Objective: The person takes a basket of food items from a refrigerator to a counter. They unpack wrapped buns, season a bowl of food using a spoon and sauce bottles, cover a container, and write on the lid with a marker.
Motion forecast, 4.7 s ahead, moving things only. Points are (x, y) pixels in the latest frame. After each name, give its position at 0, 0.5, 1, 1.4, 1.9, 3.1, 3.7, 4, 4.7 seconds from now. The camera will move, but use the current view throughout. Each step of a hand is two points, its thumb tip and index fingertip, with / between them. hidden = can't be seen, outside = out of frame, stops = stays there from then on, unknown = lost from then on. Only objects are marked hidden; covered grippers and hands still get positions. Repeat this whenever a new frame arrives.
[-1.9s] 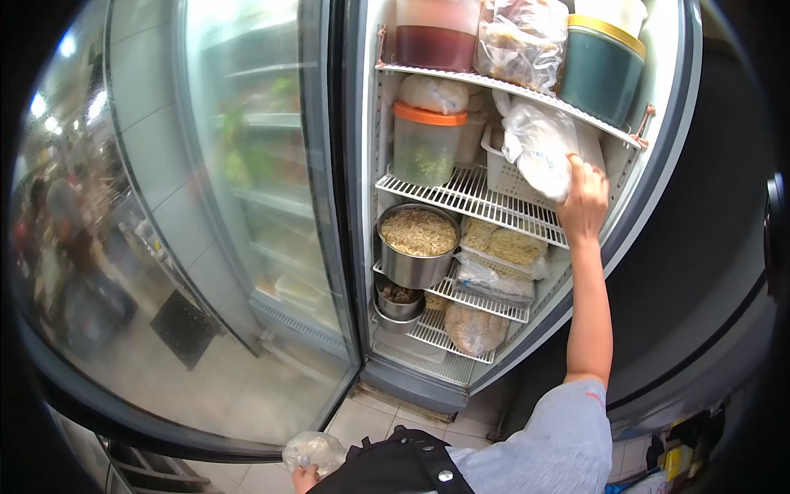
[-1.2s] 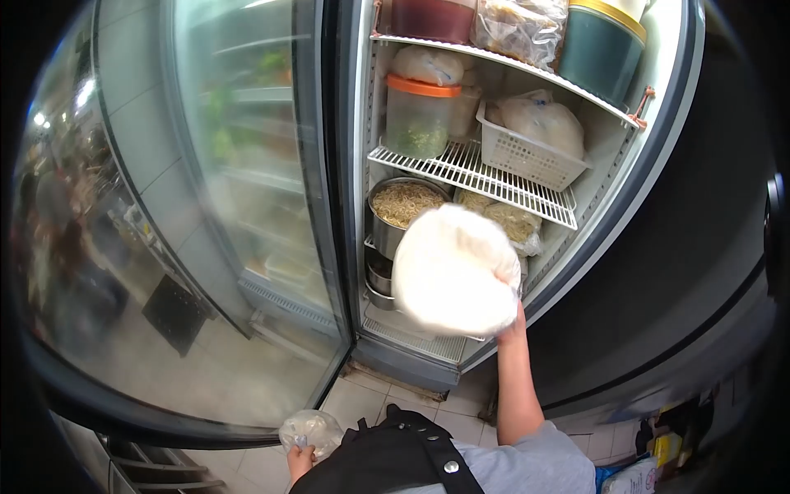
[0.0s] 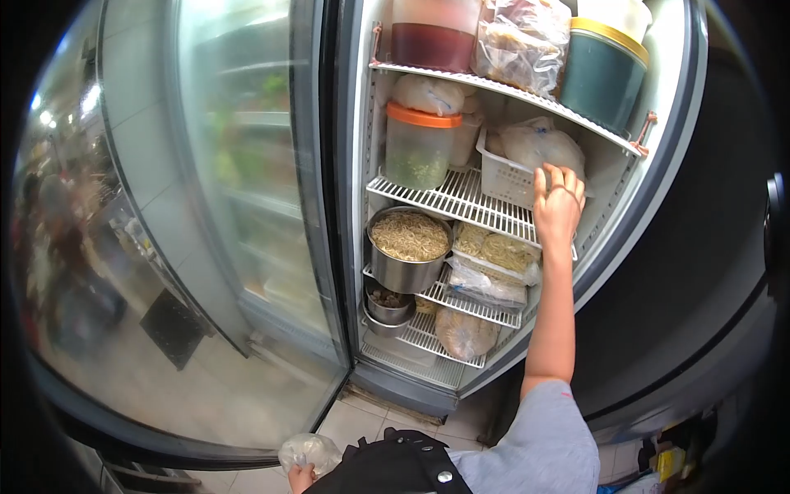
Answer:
large clear bag of buns: (310, 453) (324, 452) hidden hidden hidden hidden (76, 401) (64, 361) hidden
white plastic basket of wrapped buns: (525, 175) (536, 218) (500, 436) outside outside (125, 468) (74, 338) (62, 315) (37, 308)
round plastic bag with blue print: (543, 148) (554, 182) (554, 419) (465, 493) outside (150, 480) (85, 346) (69, 322) (41, 306)
left hand: (309, 458)/(306, 459) (310, 451)/(314, 458) (364, 392)/(410, 395) (370, 469)/(404, 454) outside (134, 474)/(146, 468) (70, 381)/(73, 378) (60, 351)/(62, 351) unknown
right hand: (542, 168)/(548, 169) (525, 219)/(555, 226) (525, 484)/(533, 476) outside outside (140, 446)/(146, 456) (86, 324)/(85, 332) (70, 302)/(70, 309) (42, 289)/(42, 296)

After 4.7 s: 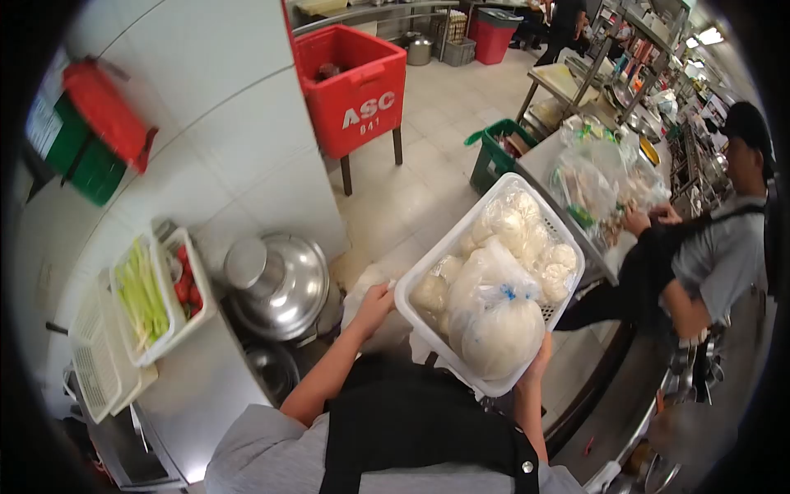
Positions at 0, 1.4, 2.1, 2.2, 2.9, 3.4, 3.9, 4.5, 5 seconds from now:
large clear bag of buns: (374, 306) (443, 39) (462, 18) (466, 20) (511, 17) (529, 20) (552, 25) (567, 26) (579, 24)
white plastic basket of wrapped buns: (492, 282) (486, 38) (486, 19) (493, 21) (542, 30) (557, 28) (577, 37) (588, 35) (594, 37)
round plastic bag with blue print: (496, 319) (487, 45) (491, 25) (496, 27) (538, 32) (555, 29) (574, 37) (586, 36) (593, 38)
left hand: (400, 287)/(409, 293) (447, 35)/(446, 41) (458, 12)/(460, 17) (463, 14)/(464, 18) (508, 12)/(507, 14) (528, 16)/(527, 18) (551, 20)/(550, 22) (566, 22)/(565, 24) (578, 21)/(577, 23)
right hand: (543, 332)/(525, 321) (507, 44)/(498, 46) (508, 25)/(501, 25) (511, 27)/(504, 28) (548, 34)/(545, 34) (563, 31)/(560, 32) (582, 39)/(579, 40) (593, 38)/(591, 39) (599, 40)/(597, 40)

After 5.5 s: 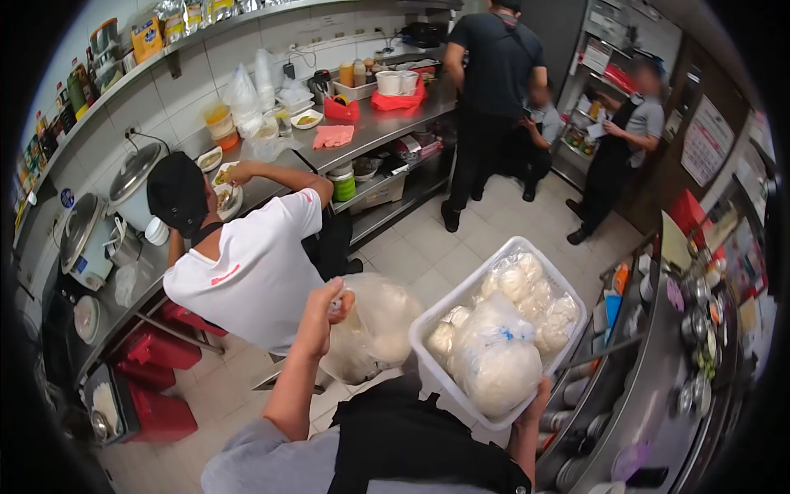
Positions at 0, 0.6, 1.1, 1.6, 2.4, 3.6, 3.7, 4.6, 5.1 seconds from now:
large clear bag of buns: (372, 329) (423, 160) (423, 117) (369, 94) (340, 103) (336, 109) (336, 109) (341, 105) (343, 102)
white plastic basket of wrapped buns: (499, 331) (514, 200) (460, 141) (403, 122) (384, 115) (384, 114) (384, 114) (402, 108) (403, 102)
round plastic bag with blue print: (497, 362) (519, 222) (469, 154) (413, 130) (396, 121) (397, 119) (397, 119) (415, 106) (414, 98)
red bag with takeout containers: (397, 91) (397, 91) (397, 91) (397, 91) (397, 91) (425, 94) (427, 95) (430, 84) (430, 84)
left hand: (338, 281)/(343, 313) (399, 135)/(407, 154) (391, 99)/(402, 112) (347, 79)/(353, 91) (328, 91)/(321, 101) (331, 108)/(321, 109) (332, 108)/(322, 109) (335, 102)/(330, 105) (348, 102)/(343, 106)
right hand: (540, 377)/(521, 369) (551, 216)/(536, 217) (492, 139)/(483, 144) (430, 114)/(423, 122) (404, 93)/(404, 103) (443, 89)/(444, 94) (446, 90)/(448, 95) (420, 92)/(423, 93) (348, 117)/(351, 116)

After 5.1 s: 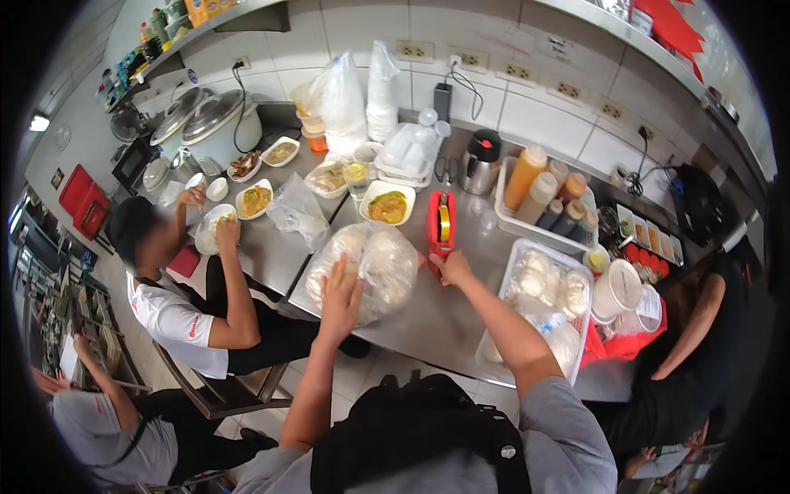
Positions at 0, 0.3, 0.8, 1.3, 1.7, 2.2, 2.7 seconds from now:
large clear bag of buns: (368, 272) (370, 270) (370, 277) (371, 289) (363, 276) (382, 294) (379, 398)
red tape dispenser: (442, 227) (442, 203) (442, 177) (446, 171) stops
left hand: (361, 285)/(359, 278) (370, 296)/(368, 289) (377, 305)/(371, 295) (383, 315)/(377, 304) (372, 302)/(367, 291) (378, 284)/(377, 279) (396, 335)/(398, 321)
right hand: (428, 262)/(449, 259) (423, 227)/(443, 233) (425, 195)/(436, 208) (413, 208)/(414, 209) (379, 313)/(366, 293) (374, 350)/(384, 329) (378, 456)/(396, 448)

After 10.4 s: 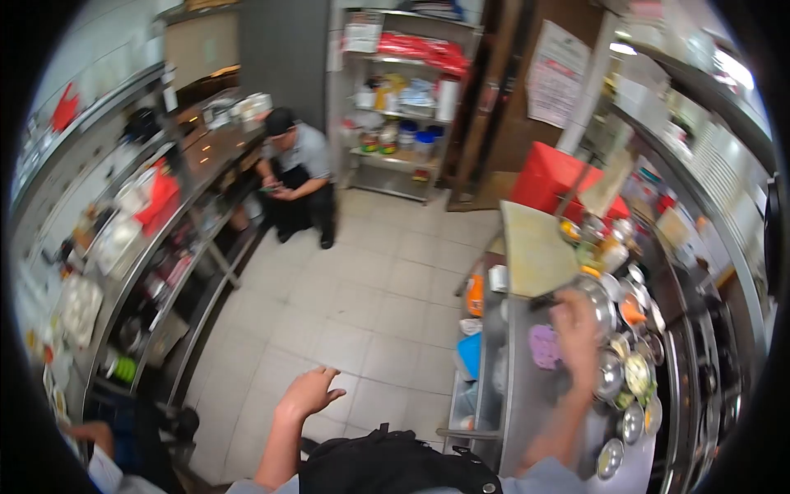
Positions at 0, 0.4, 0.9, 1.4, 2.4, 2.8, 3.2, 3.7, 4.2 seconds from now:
large clear bag of buns: (80, 309) (80, 309) (80, 309) (80, 309) (80, 309) (80, 309) (80, 313) (76, 292) (82, 292)
round plastic bag with blue print: hidden (119, 239) (119, 239) (119, 239) (73, 240) (74, 259) stops
left hand: (343, 392)/(335, 375) (194, 392)/(193, 388) (138, 361)/(138, 357) (97, 303)/(96, 305) (84, 285)/(84, 285) (96, 295)/(97, 297) (92, 280)/(93, 284) (70, 273)/(67, 273) (71, 271)/(71, 274)
right hand: (560, 324)/(565, 311) (230, 400)/(226, 382) (153, 375)/(146, 369) (106, 248)/(105, 235) (67, 232)/(67, 226) (65, 274)/(63, 268) (68, 294)/(69, 293) (75, 274)/(74, 275) (73, 267)/(70, 268)

